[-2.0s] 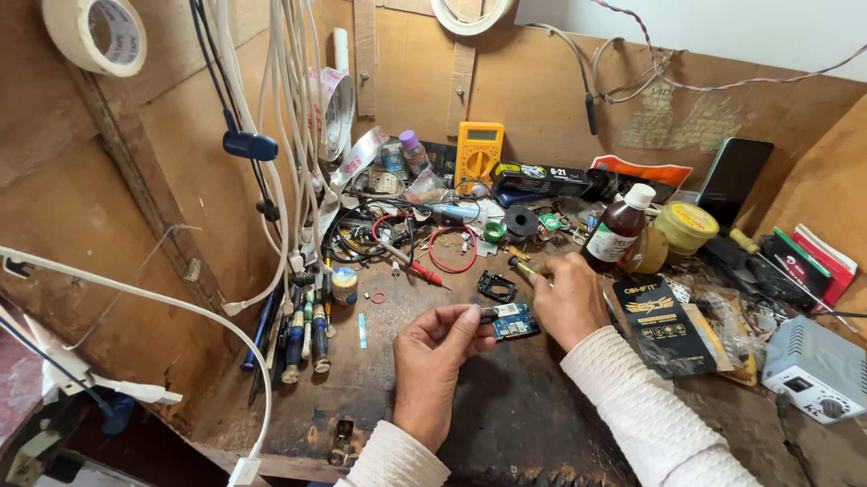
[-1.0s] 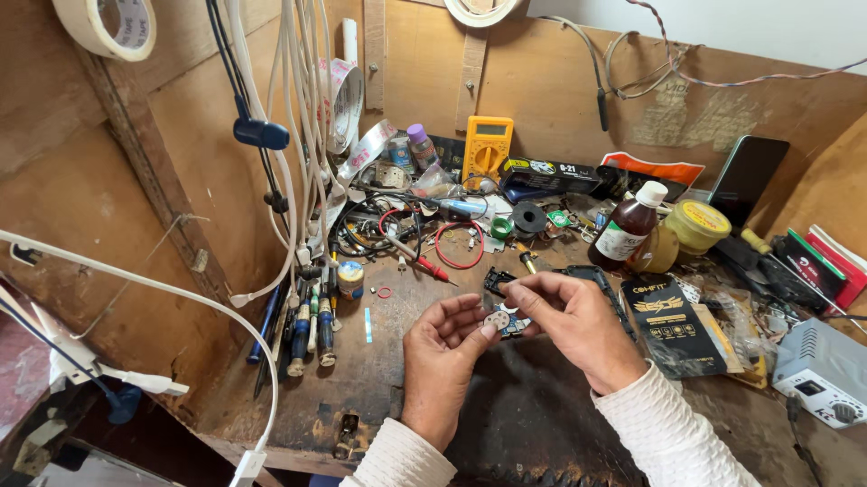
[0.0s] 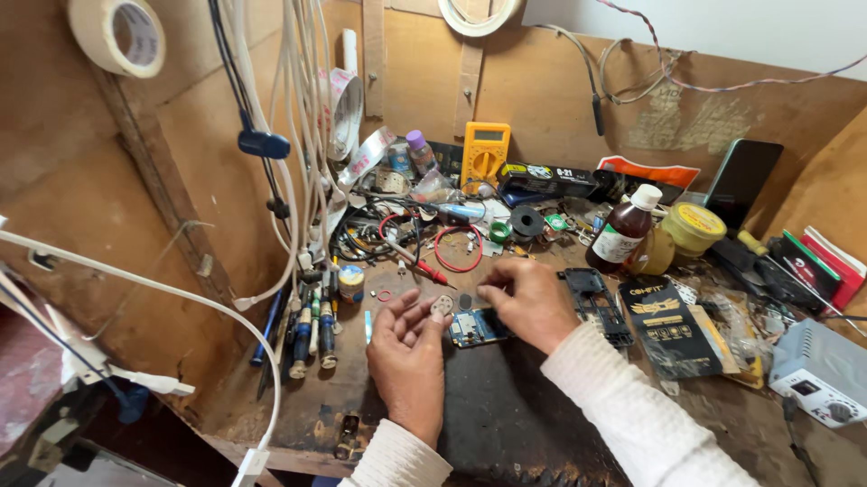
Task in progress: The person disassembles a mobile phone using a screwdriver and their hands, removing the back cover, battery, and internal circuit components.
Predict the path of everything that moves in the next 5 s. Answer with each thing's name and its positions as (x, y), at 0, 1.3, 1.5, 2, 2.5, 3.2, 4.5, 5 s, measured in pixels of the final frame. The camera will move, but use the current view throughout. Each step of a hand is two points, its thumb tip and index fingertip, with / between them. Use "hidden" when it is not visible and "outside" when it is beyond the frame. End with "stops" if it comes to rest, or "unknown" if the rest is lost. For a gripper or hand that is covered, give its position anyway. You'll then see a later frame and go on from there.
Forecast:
small oval phone speaker: (442, 307) (496, 306) stops
dark oval speaker mesh cover: (465, 300) (518, 319) (516, 313) (499, 305) stops
left hand: (435, 313)/(417, 292) (487, 310)/(489, 293) (490, 311)/(494, 292) (484, 311)/(490, 292) (483, 312)/(493, 295) (485, 310)/(492, 297) (488, 312)/(490, 298) (483, 310)/(480, 292)
right hand: (484, 289)/(486, 284) (533, 310)/(536, 300) (529, 310)/(535, 298) (515, 304)/(528, 292) (513, 304)/(527, 293) (513, 305)/(526, 296) (508, 305)/(521, 299) (520, 302)/(518, 299)

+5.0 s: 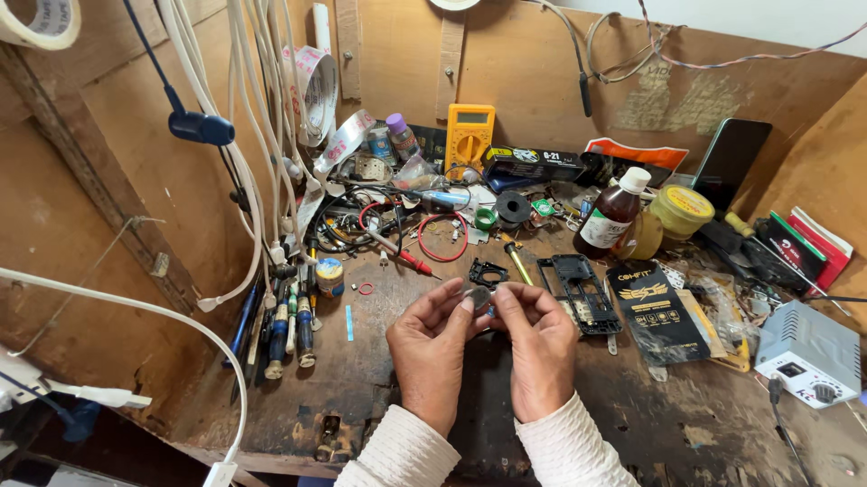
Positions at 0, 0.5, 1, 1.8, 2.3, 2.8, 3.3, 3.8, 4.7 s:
small oval phone speaker: (478, 296) (481, 299) (478, 303) (478, 307) (481, 303) (489, 304) (487, 301) (468, 303) (405, 294)
left hand: (466, 302)/(463, 283) (471, 301)/(466, 281) (464, 297)/(471, 290) (472, 303)/(476, 299) (471, 301)/(475, 296) (477, 302)/(480, 298) (473, 301)/(478, 299) (461, 297)/(465, 290) (403, 290)/(394, 276)
right hand: (505, 292)/(503, 289) (495, 298)/(490, 292) (504, 295)/(494, 292) (518, 286)/(509, 291) (492, 304)/(485, 305) (510, 297)/(498, 300) (507, 299)/(498, 295) (534, 296)/(516, 293) (542, 342)/(531, 339)

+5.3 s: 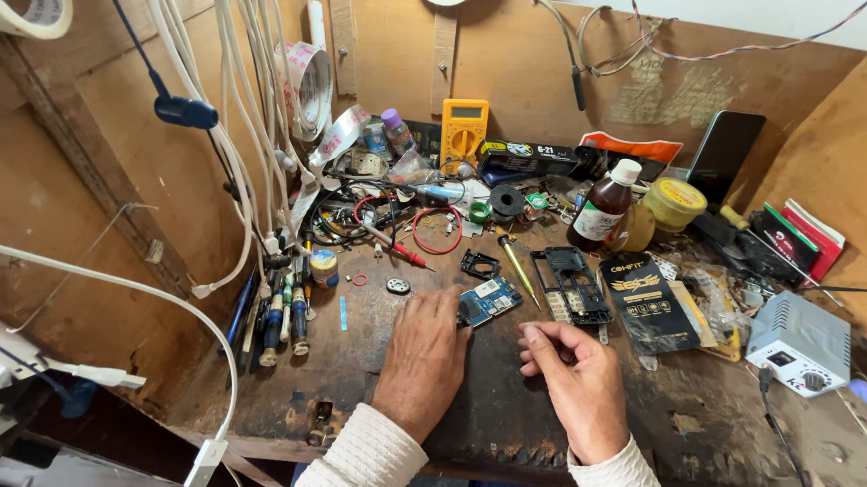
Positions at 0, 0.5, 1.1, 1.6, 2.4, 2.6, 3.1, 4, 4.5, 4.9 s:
blue phone circuit board with screen and keypad: (475, 306) (477, 309) (479, 311) (479, 313) (479, 311) (479, 311) (479, 315) (503, 296) (493, 304) (489, 305)
left hand: (465, 333)/(455, 289) (467, 338)/(456, 289) (470, 342)/(469, 293) (469, 343)/(459, 293) (476, 343)/(446, 306) (476, 343)/(451, 305) (472, 312)/(455, 303) (497, 329)/(495, 321) (499, 323)/(505, 280) (489, 322)/(499, 279)

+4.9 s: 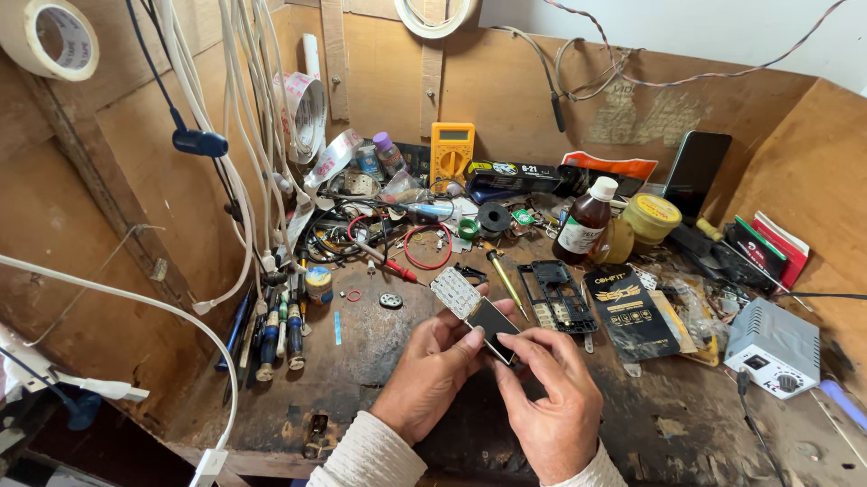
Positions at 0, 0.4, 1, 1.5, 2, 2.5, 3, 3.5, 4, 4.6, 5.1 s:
blue phone circuit board with screen and keypad: (478, 315) (492, 311) (502, 321) (485, 326) (483, 329) (497, 321) (505, 327) (508, 317) (492, 300) (480, 294) (483, 303)
left hand: (479, 331)/(487, 291) (480, 322)/(484, 317) (460, 320)/(465, 283) (416, 305)/(456, 278) (403, 292)/(452, 284) (455, 314)/(465, 293) (470, 335)/(463, 288) (482, 345)/(476, 316) (466, 309)/(481, 303) (468, 290)/(477, 279) (472, 298)/(479, 287)
right hand: (498, 363)/(507, 331) (528, 332)/(524, 325) (529, 346)/(534, 323) (520, 372)/(508, 330) (520, 371)/(506, 331) (527, 342)/(530, 315) (549, 332)/(550, 313) (546, 293)/(546, 283) (510, 267)/(505, 255) (504, 302)/(496, 298) (503, 314)/(497, 309)

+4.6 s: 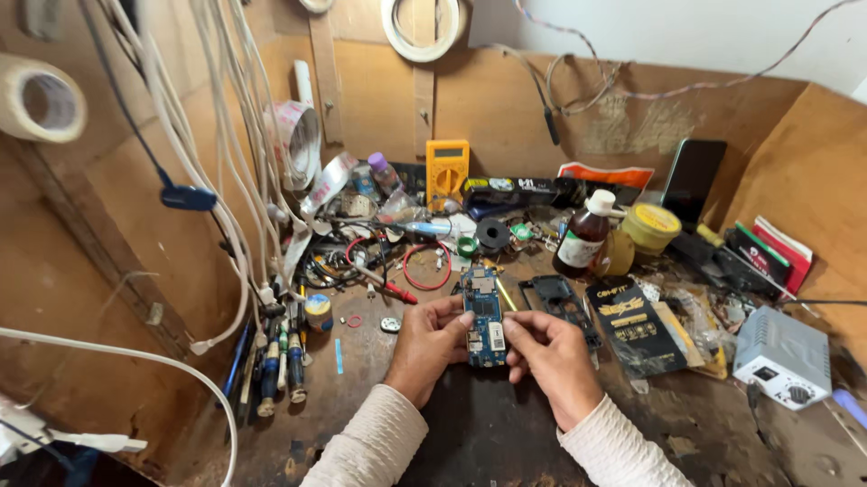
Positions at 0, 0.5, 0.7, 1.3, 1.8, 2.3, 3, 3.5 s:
left hand: (471, 314)/(480, 302) (475, 322)/(482, 309) (478, 329)/(487, 313) stops
right hand: (509, 324)/(500, 320) (508, 337)/(502, 331) stops

